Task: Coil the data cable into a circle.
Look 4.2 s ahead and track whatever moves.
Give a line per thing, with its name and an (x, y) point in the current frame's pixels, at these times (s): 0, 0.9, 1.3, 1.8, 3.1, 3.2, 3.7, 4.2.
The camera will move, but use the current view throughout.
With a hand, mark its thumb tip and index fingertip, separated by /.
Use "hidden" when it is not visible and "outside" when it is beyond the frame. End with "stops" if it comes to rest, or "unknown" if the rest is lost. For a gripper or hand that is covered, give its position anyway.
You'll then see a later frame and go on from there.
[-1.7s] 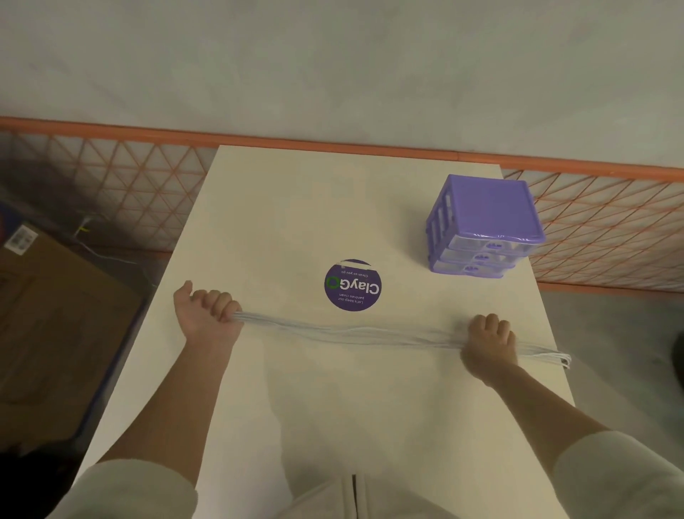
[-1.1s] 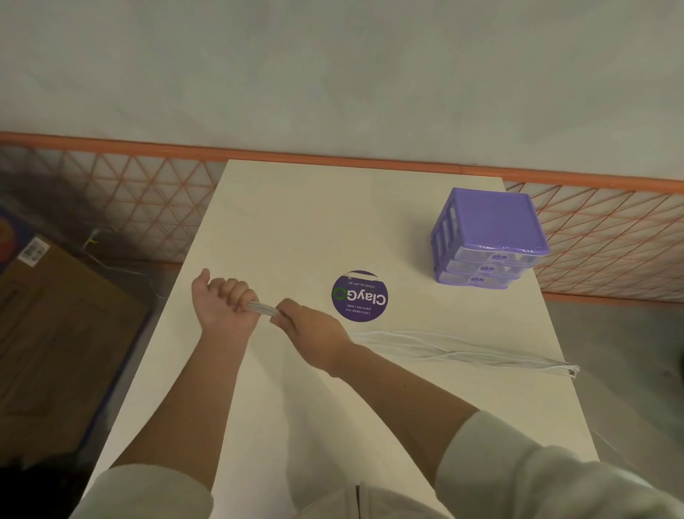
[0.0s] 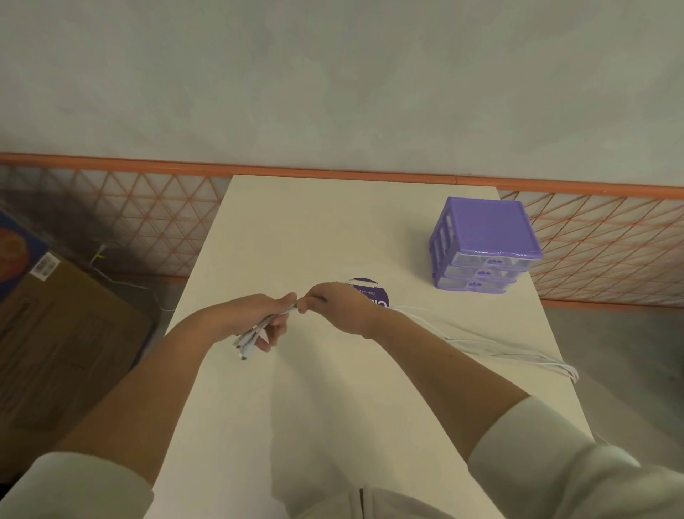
bundle of white data cables: (411, 317) (359, 304) (357, 304) (353, 287) (340, 315) (340, 319) (356, 339) (351, 338)
left hand: (300, 290)/(274, 323) (263, 279)/(266, 300) (259, 278)/(260, 302) (267, 275)/(276, 292) (337, 287)/(339, 309) (335, 292)/(335, 314) (334, 297)/(327, 304) (328, 273)/(327, 300)
right hand: (301, 298)/(303, 314) (378, 311)/(387, 316) (382, 312)/(387, 312) (381, 298)/(388, 312) (338, 297)/(342, 316) (335, 298)/(344, 310) (329, 279)/(362, 301) (327, 279)/(343, 306)

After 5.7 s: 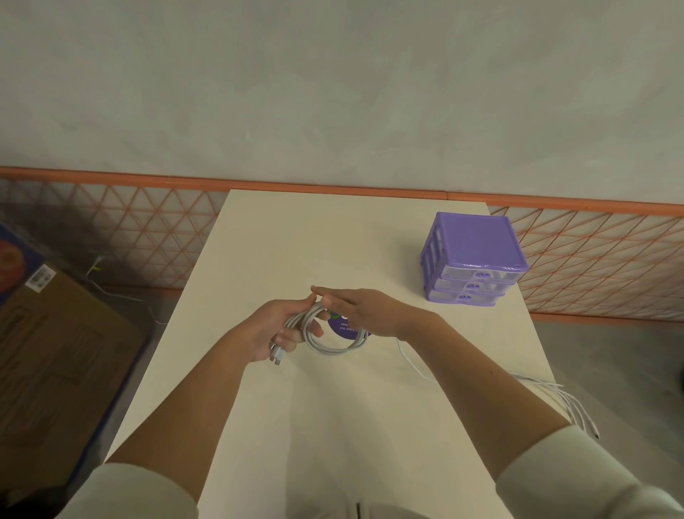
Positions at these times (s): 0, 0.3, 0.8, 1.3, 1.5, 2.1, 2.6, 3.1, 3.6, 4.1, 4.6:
bundle of white data cables: (342, 349) (339, 342) (342, 341) (342, 334) (343, 335) (347, 341) (348, 339) (349, 337) (351, 335) (344, 334) (345, 328)
left hand: (314, 295)/(326, 319) (317, 282)/(319, 308) (322, 282)/(308, 310) (324, 298)/(332, 308) (332, 298)/(334, 304) (345, 316)/(333, 326) (344, 309)/(321, 318) (344, 312)/(345, 310) (348, 301)/(352, 304) (341, 306)/(347, 321) (344, 298)/(344, 312)
right hand: (322, 295)/(311, 290) (323, 288)/(358, 312) (331, 291)/(350, 309) (346, 286)/(358, 297) (359, 304)/(352, 277) (346, 282)/(361, 310) (343, 279)/(365, 311) (350, 270)/(370, 307) (353, 272)/(371, 310) (349, 272)/(366, 304) (348, 269)/(364, 302)

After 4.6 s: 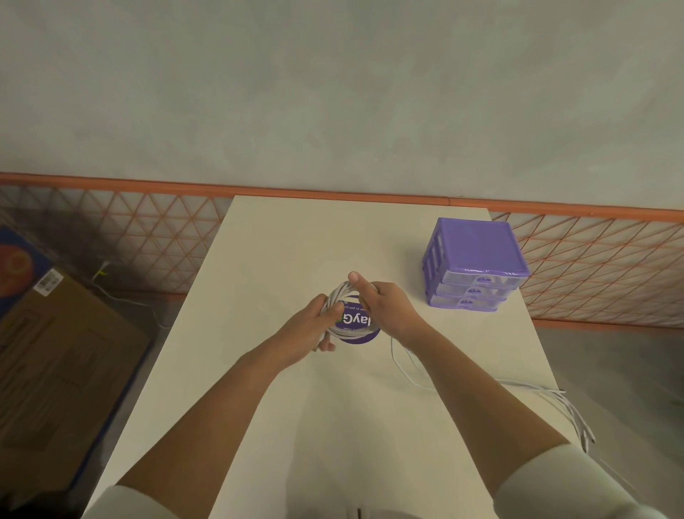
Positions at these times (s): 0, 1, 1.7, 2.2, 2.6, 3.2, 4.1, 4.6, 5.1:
bundle of white data cables: (346, 332) (334, 285) (338, 275) (340, 260) (340, 258) (323, 266) (319, 270) (308, 273) (295, 269)
left hand: (345, 302)/(345, 315) (282, 262)/(298, 289) (287, 255)/(307, 286) (303, 246)/(314, 275) (301, 243)/(315, 271) (297, 252)/(305, 276) (280, 261)/(278, 288) (278, 254)/(266, 277) (253, 240)/(249, 265)
right hand: (350, 274)/(365, 306) (365, 327)/(367, 331) (356, 285)/(356, 288) (336, 281)/(334, 291) (333, 277)/(331, 293) (311, 288)/(322, 289) (318, 288)/(316, 285) (356, 295)/(346, 289) (370, 287)/(381, 287)

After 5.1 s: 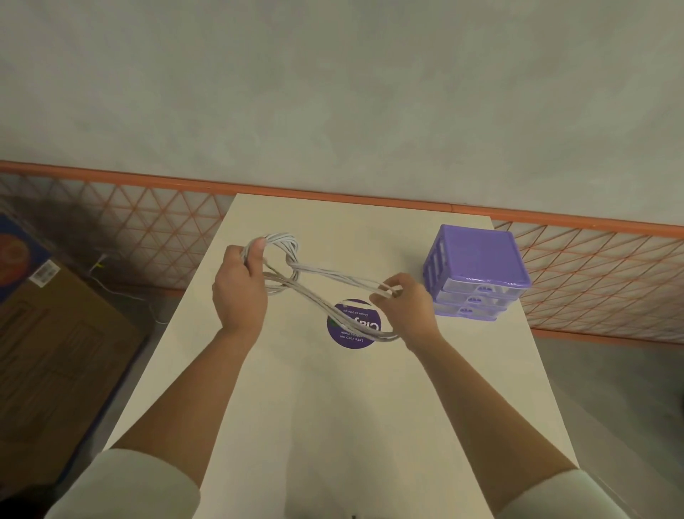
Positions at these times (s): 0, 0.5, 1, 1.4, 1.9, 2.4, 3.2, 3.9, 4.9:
bundle of white data cables: (296, 272) (292, 262) (285, 264) (309, 257) (313, 265) (324, 272) (323, 272) (336, 314) (369, 274)
left hand: (255, 241)/(249, 266) (248, 231)/(246, 252) (235, 233)/(245, 250) (270, 248)/(277, 261) (270, 240)/(277, 261) (285, 237)/(307, 275) (293, 236)/(299, 272) (329, 281)/(326, 292) (342, 235)/(345, 258)
right hand: (371, 292)/(382, 293) (389, 283)/(400, 312) (352, 335)/(375, 356) (297, 268)/(304, 291) (312, 276)/(302, 300) (338, 277)/(335, 298) (326, 275)/(336, 283) (342, 264)/(352, 292) (372, 267)/(356, 279)

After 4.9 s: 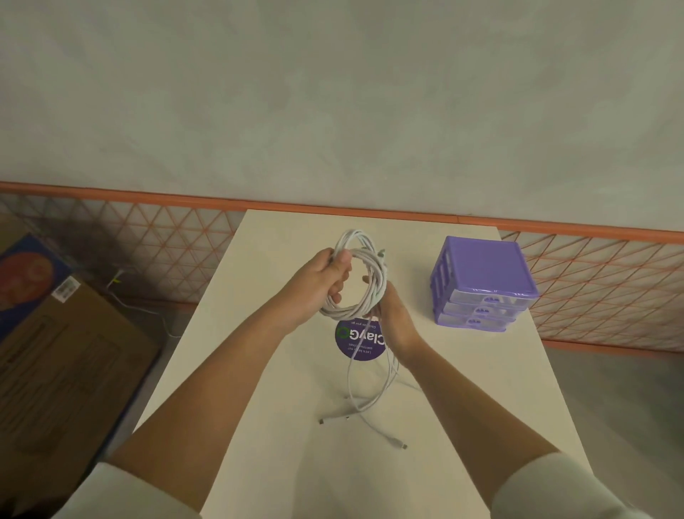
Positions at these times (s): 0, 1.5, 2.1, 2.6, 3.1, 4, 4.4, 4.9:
bundle of white data cables: (374, 287) (341, 281) (346, 319) (340, 306) (332, 287) (323, 301) (301, 289) (302, 290)
left hand: (347, 249)/(350, 271) (338, 254)/(342, 265) (351, 278)/(343, 277) (360, 330)/(349, 299) (347, 318)/(350, 288) (334, 338)/(342, 309) (321, 319)/(322, 292) (307, 322)/(302, 309)
right hand: (377, 280)/(362, 291) (337, 287)/(353, 284) (342, 293)/(344, 298) (341, 297)/(343, 310) (345, 297)/(344, 306) (339, 297)/(343, 301) (341, 286)/(342, 295) (355, 265)/(372, 293)

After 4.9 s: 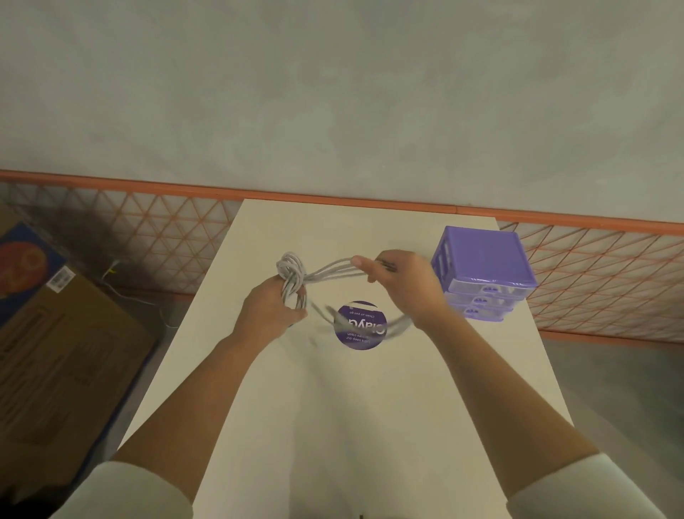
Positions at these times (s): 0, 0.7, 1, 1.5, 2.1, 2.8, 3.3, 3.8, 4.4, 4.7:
bundle of white data cables: (301, 278) (320, 276) (322, 277) (332, 270) (333, 273) (333, 278) (340, 280) (328, 283) (334, 278) (335, 276)
left hand: (306, 311)/(301, 298) (331, 274)/(344, 277) (335, 276)/(324, 292) (318, 258)/(328, 278) (292, 244)/(311, 265) (304, 253)/(304, 280) (316, 245)/(305, 267) (302, 243)/(296, 275) (315, 251)/(299, 273) (312, 242)/(300, 268)
right hand: (355, 254)/(372, 281) (328, 288)/(343, 297) (346, 282)/(359, 296) (346, 272)/(357, 288) (361, 284)/(366, 290) (337, 276)/(353, 296) (350, 273)/(363, 291) (339, 297)/(349, 300) (344, 287)/(349, 287) (344, 288)/(350, 295)

